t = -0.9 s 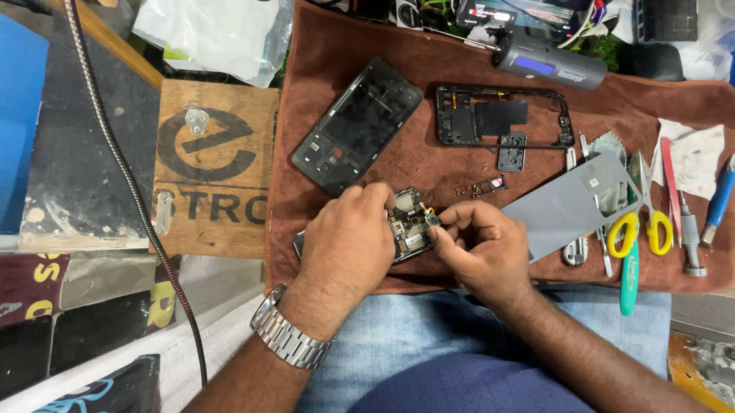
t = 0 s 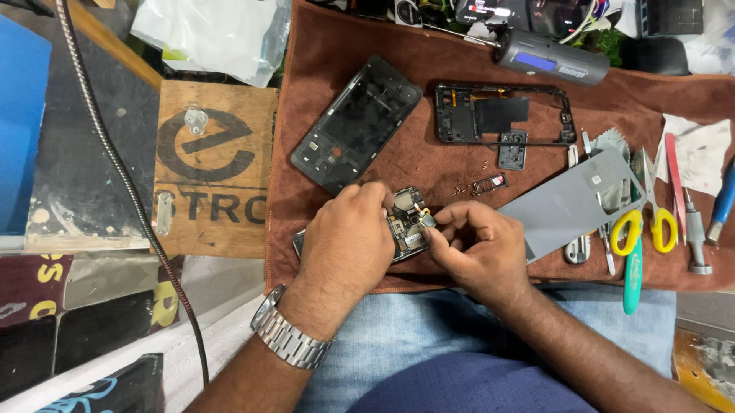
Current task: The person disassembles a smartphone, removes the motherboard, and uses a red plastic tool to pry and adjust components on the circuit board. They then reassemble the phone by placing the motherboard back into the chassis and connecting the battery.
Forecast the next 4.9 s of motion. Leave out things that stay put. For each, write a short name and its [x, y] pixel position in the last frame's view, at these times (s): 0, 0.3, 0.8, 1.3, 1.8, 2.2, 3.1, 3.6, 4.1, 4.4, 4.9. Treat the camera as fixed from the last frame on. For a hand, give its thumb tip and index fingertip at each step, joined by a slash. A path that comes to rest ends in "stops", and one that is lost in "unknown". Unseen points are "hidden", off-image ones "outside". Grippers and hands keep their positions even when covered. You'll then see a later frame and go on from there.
opened smartphone with exposed board and battery: [379, 229] [378, 230] [378, 234] [377, 233] [374, 235] [375, 238] [374, 237] [375, 234] [410, 238] [404, 237] [384, 239]
black phone back cover: [356, 124] [356, 124] [356, 124] [356, 124] [356, 124] [356, 124] [356, 124] [356, 124] [356, 124] [356, 124] [401, 169]
left hand: [384, 214]/[384, 205] [379, 215]/[383, 205] [380, 210]/[379, 201] [385, 209]/[376, 203] [387, 205]/[377, 200] [380, 199]/[380, 192] [392, 206]/[384, 199] [393, 205]/[387, 201] stops
right hand: [428, 231]/[437, 221] [427, 231]/[436, 221] [427, 232]/[436, 223] [425, 234]/[436, 224] [420, 237]/[431, 227] [406, 243]/[424, 231] [396, 242]/[413, 228] [413, 250]/[425, 234] [718, 301]/outside [609, 306]/[669, 285] [691, 351]/[700, 285]

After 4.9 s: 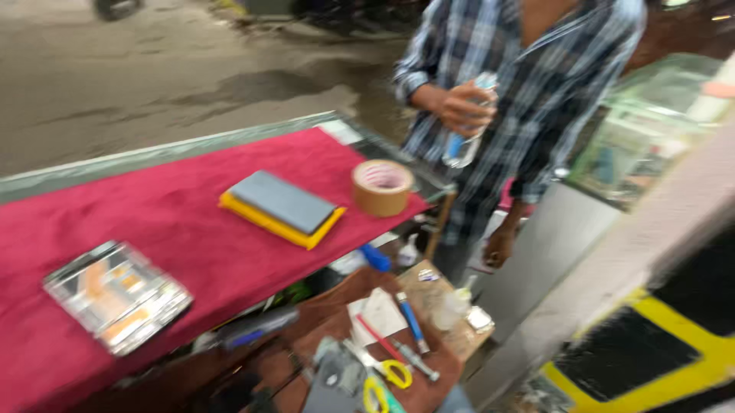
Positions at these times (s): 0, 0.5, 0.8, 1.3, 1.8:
black phone back cover: outside outside outside outside [321, 349]
right hand: outside/[399, 389] [342, 404]/outside outside [336, 389]/outside [335, 349]/[289, 353]

